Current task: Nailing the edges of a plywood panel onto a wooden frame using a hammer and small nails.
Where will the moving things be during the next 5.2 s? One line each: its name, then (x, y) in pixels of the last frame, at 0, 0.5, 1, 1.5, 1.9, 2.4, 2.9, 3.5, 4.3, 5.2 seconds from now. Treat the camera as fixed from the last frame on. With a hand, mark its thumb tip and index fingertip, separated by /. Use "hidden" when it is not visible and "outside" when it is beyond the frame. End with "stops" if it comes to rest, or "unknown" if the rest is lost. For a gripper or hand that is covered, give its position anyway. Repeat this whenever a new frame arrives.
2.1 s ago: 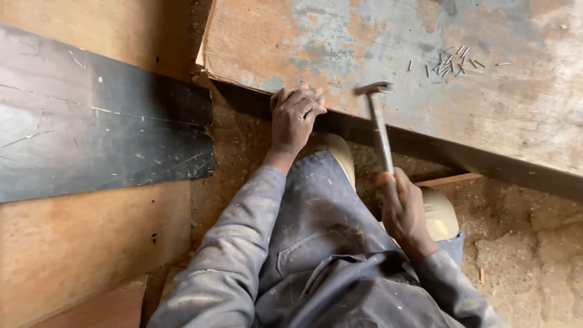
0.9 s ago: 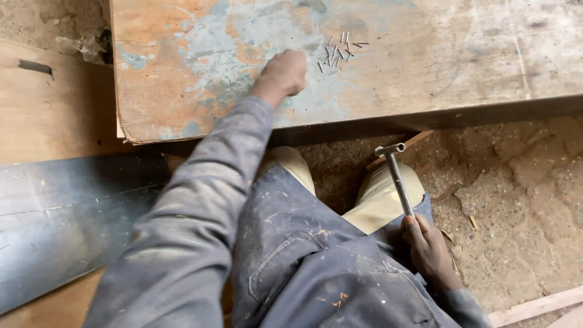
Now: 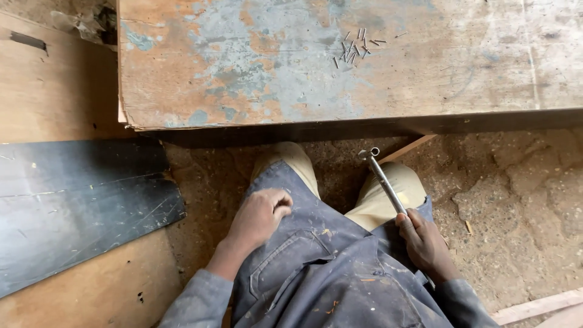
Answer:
metal T-shaped hammer: (387, 187) (378, 192) (360, 171) (349, 143) (359, 141) (348, 146) (350, 145) (358, 158) (428, 183) (445, 176)
left hand: (285, 206)/(287, 204) (317, 116)/(316, 113) (319, 112)/(315, 110) (324, 113)/(315, 111) (324, 111)/(312, 109) (311, 119)/(300, 116) (310, 119)/(301, 118) (305, 117)/(297, 115) (340, 62)/(342, 55) (431, 111)/(432, 110)
right hand: (401, 215)/(401, 231) (392, 222)/(391, 232) (374, 202)/(370, 218) (363, 175)/(355, 191) (368, 173)/(360, 191) (361, 179)/(357, 199) (363, 175)/(354, 195) (369, 189)/(367, 206) (433, 215)/(422, 230) (448, 208)/(434, 220)

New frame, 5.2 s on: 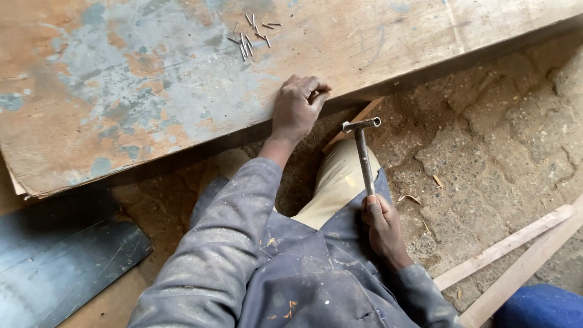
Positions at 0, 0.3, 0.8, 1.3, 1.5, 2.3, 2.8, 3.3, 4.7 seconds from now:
metal T-shaped hammer: (365, 161) (359, 158) (355, 129) (351, 126) (352, 122) (359, 115) (405, 117) (349, 141) (380, 147)
left hand: (329, 93)/(329, 93) (330, 92)/(327, 94) (324, 96)/(319, 91) (322, 97)/(314, 86) (322, 97)/(313, 85) (307, 112)/(295, 111) (300, 106)/(293, 105) (292, 77)/(285, 87) (384, 73)/(390, 70)
right hand: (372, 196)/(362, 212) (366, 193)/(357, 207) (362, 168)/(351, 184) (360, 165)/(353, 182) (360, 162)/(351, 182) (369, 160)/(360, 178) (381, 167)/(369, 178) (356, 177)/(353, 196) (384, 179)/(376, 197)

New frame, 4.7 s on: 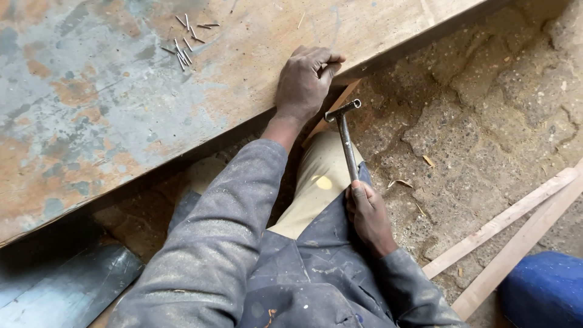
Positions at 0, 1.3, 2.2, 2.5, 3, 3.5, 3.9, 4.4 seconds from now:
metal T-shaped hammer: (348, 148) (361, 102) (451, 113) (379, 88) (409, 87) (361, 141) (339, 169) (349, 169)
left hand: (338, 64)/(343, 60) (317, 76)/(312, 58) (306, 84)/(293, 70) (303, 83)/(290, 69) (306, 83)/(293, 70) (214, 75)/(214, 74) (161, 60)/(163, 68) (153, 42)/(160, 50)
right hand: (356, 183)/(349, 203) (364, 157)/(350, 175) (401, 165)/(386, 185) (372, 143)/(362, 157) (377, 147)/(366, 165) (368, 184)/(359, 205) (350, 211)/(343, 230) (358, 207)/(351, 225)

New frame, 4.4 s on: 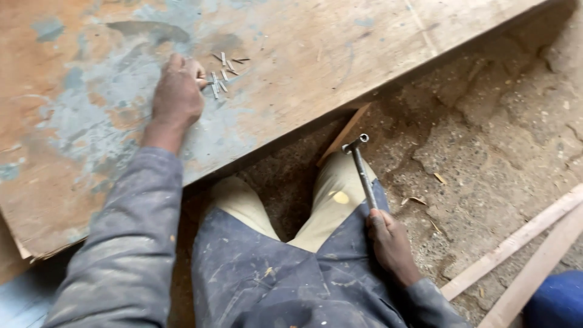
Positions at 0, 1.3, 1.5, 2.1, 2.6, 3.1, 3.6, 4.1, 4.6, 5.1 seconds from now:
metal T-shaped hammer: (364, 179) (385, 159) (417, 125) (408, 101) (411, 99) (413, 95) (424, 94) (398, 153) (434, 219) (431, 161)
left hand: (198, 75)/(203, 80) (382, 73)/(390, 68) (380, 75)/(388, 64) (376, 73)/(379, 59) (363, 92)/(358, 75) (358, 90)/(352, 76) (357, 92)/(349, 79) (338, 101)/(336, 92) (180, 92)/(178, 90) (233, 50)/(230, 49)
right hand: (374, 213)/(369, 230) (389, 198)/(380, 212) (415, 170)/(400, 184) (413, 143)/(402, 162) (420, 139)/(408, 159) (422, 134)/(411, 156) (424, 138)/(411, 158) (413, 190)/(406, 209) (440, 255)/(429, 271) (439, 199)/(430, 212)

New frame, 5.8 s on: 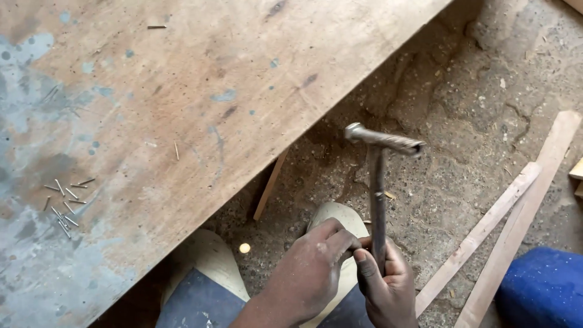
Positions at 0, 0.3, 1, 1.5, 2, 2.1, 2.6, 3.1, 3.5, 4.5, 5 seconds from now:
metal T-shaped hammer: (377, 196) (415, 207) (471, 188) (440, 167) (403, 173) (402, 166) (371, 115) (379, 109) (399, 100) (394, 138) (396, 163)
small nail: (283, 220) (373, 257) (411, 240) (339, 94) (347, 76) (346, 73) (340, 75) (333, 76) hidden hidden hidden
left hand: (341, 258)/(356, 247) (367, 265)/(371, 256) (409, 243)/(412, 242) (340, 97)/(345, 101) (342, 75)/(344, 78) (340, 73)/(343, 76) (335, 71)/(335, 76) (332, 77)/(334, 75) (324, 99)/(304, 63) (325, 75)/(303, 25) (330, 70)/(307, 19)
right hand: (360, 255)/(355, 247) (382, 263)/(374, 261) (428, 241)/(414, 244) (407, 216)/(399, 221) (388, 224)/(382, 231) (389, 217)/(383, 229) (383, 172)/(364, 183) (390, 174)/(373, 188) (413, 156)/(402, 175) (413, 183)/(401, 195) (425, 199)/(419, 219)

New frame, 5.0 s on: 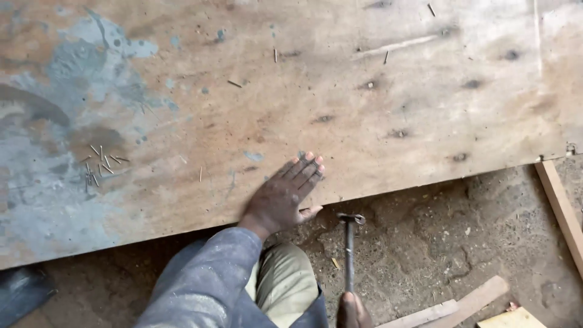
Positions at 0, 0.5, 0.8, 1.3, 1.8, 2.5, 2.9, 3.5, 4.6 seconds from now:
metal T-shaped hammer: (349, 254) (340, 247) (403, 298) hidden hidden (504, 145) (453, 177) (361, 228) (447, 94)
left hand: (318, 208)/(321, 166) (310, 206)/(315, 165) (310, 200)/(314, 161) (312, 192)/(315, 152) (312, 192)/(314, 151) (309, 188)/(312, 145) (323, 207)/(323, 164) (304, 208)/(301, 154) (277, 199)/(254, 163)
right hand: (350, 295)/(338, 305) (340, 285)/(337, 285) (338, 289)/(344, 295) unknown

